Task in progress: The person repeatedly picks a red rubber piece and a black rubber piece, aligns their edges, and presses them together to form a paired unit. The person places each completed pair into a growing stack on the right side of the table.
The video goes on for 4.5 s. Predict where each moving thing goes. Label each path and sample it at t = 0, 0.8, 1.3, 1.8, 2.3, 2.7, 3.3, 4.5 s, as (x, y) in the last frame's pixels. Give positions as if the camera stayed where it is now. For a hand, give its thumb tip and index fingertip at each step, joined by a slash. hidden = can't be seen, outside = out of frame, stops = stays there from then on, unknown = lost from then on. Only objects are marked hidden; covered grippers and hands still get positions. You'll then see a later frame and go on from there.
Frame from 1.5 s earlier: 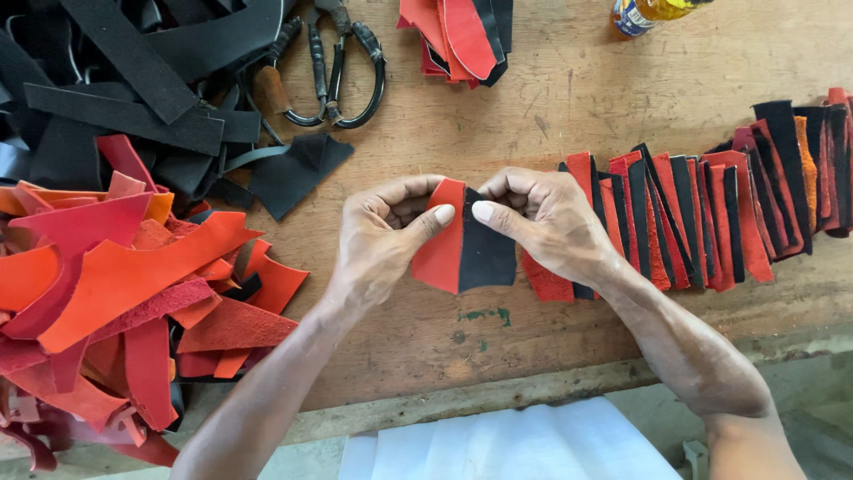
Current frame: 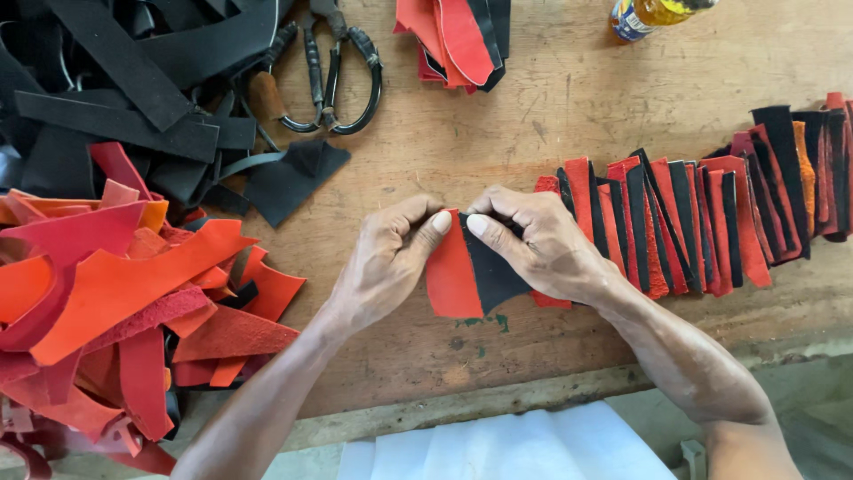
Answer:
red rubber piece: (452, 271) (444, 250) (448, 238) (447, 196) (429, 258) (411, 278) (399, 277) (397, 235)
wide black rubber piece: (493, 271) (484, 244) (482, 240) (492, 199) (471, 235) (451, 269) (442, 259) (443, 212)
black rubber scrap: (295, 179) (295, 179) (295, 179) (295, 179) (295, 179) (295, 179) (294, 134) (459, 276)
left hand: (449, 219)/(450, 225) (448, 207)/(448, 196) (461, 219)/(466, 204) (464, 232)/(465, 210) (434, 220)/(451, 209) (402, 236)/(385, 218) (369, 247)/(374, 245) (399, 283)/(404, 248)
right hand: (470, 221)/(472, 224) (476, 229)/(475, 220) (475, 224)/(482, 220) (486, 226)/(495, 197) (466, 250)/(461, 223) (338, 219)/(336, 199) (341, 151)/(299, 125) (433, 248)/(445, 240)

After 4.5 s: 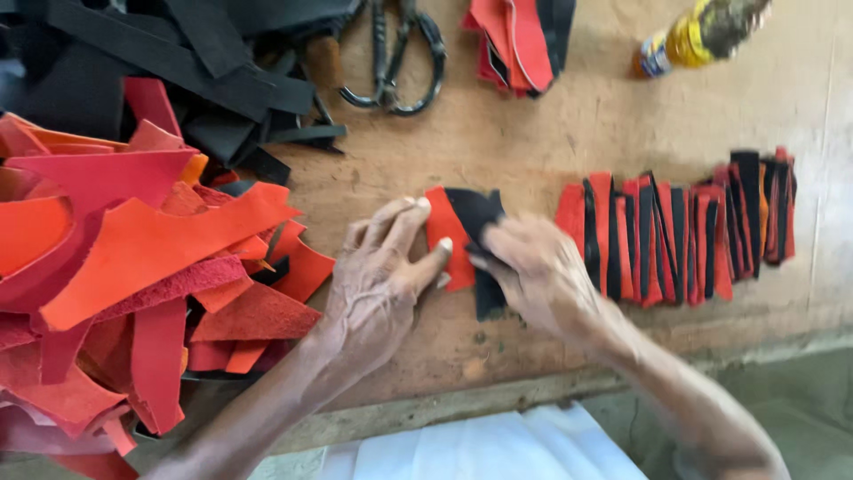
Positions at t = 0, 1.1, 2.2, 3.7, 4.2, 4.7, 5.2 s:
red rubber piece: (446, 232) (448, 234) (477, 248) (561, 25) stops
wide black rubber piece: (472, 216) (466, 216) (507, 236) (574, 39) stops
black rubber scrap: (489, 277) (482, 259) (518, 306) (518, 306) (491, 302) (469, 298) (434, 322)
long red rubber piece: (570, 217) (570, 217) (570, 217) (583, 305) (593, 227) (523, 241) (521, 238)
tapered black rubber piece: (590, 240) (590, 240) hidden (628, 287) (660, 259) (596, 269) (624, 256)
left hand: (436, 280)/(445, 246) (443, 284)/(446, 248) (490, 251)/(489, 238) (579, 276)/(600, 230) (565, 290)/(611, 279) (469, 319)/(504, 231) (506, 239)/(503, 212)
right hand: (468, 249)/(482, 241) (454, 227)/(480, 224) (542, 288)/(573, 195) (611, 265)/(624, 224) (642, 239)/(636, 222) (611, 262)/(591, 231) (636, 227)/(636, 229)

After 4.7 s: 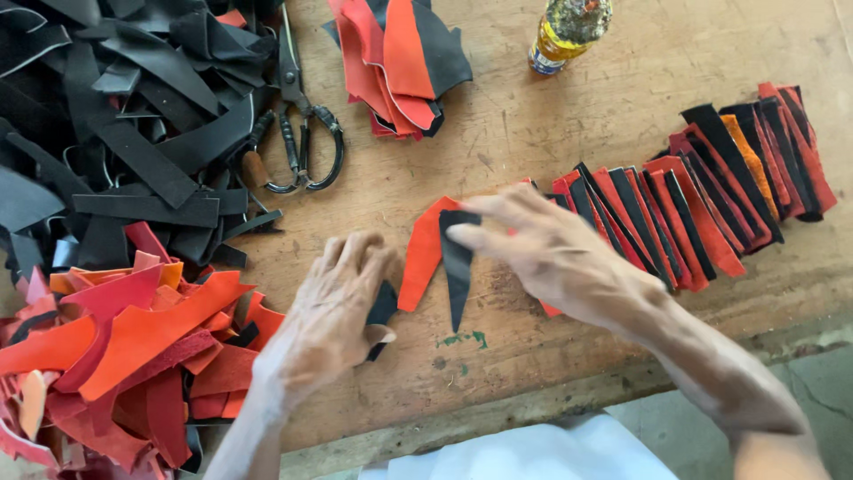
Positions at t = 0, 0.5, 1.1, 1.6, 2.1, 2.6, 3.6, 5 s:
black rubber scrap: (381, 315) (357, 341) stops
long red rubber piece: (422, 253) (433, 251) (404, 218) (389, 190) (388, 189) (396, 190) (402, 196) (407, 206)
tapered black rubber piece: (457, 264) (480, 246) (452, 195) (435, 198) (434, 198) (438, 199) (439, 206) (440, 219)
left hand: (391, 333)/(395, 250) (424, 255)/(407, 232) (416, 247)/(408, 196) (418, 252)/(405, 186) (420, 255)/(407, 189) (430, 260)/(415, 192) (430, 254)/(418, 213) (421, 247)/(419, 217)
right hand: (504, 253)/(465, 230) (513, 214)/(507, 216) (466, 237)/(459, 201) (447, 248)/(444, 201) (444, 250)/(444, 204) (444, 250)/(444, 207) (444, 244)/(440, 213) (444, 244)/(438, 228)

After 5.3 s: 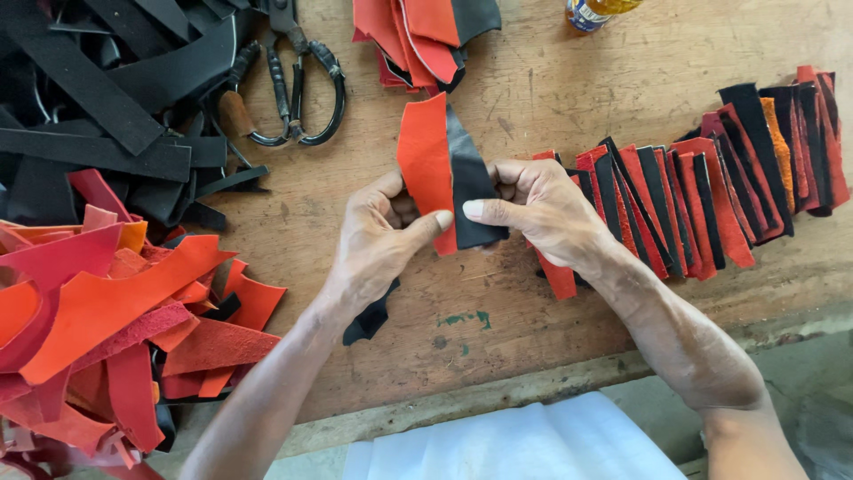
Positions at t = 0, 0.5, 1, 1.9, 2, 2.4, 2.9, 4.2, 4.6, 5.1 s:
long red rubber piece: (426, 165) (427, 177) (435, 195) (431, 192) (432, 193) (432, 192) (440, 196) (439, 203) (435, 201) (434, 208)
tapered black rubber piece: (472, 184) (472, 195) (481, 214) (476, 213) (477, 215) (477, 208) (476, 219) (477, 226) stops
right hand: (472, 212)/(462, 196) (467, 217)/(455, 200) (472, 215)/(453, 200) (467, 221)/(455, 207) (469, 220)/(454, 205) (471, 214)/(462, 197) (478, 215)/(479, 175) (474, 221)/(467, 198) stops

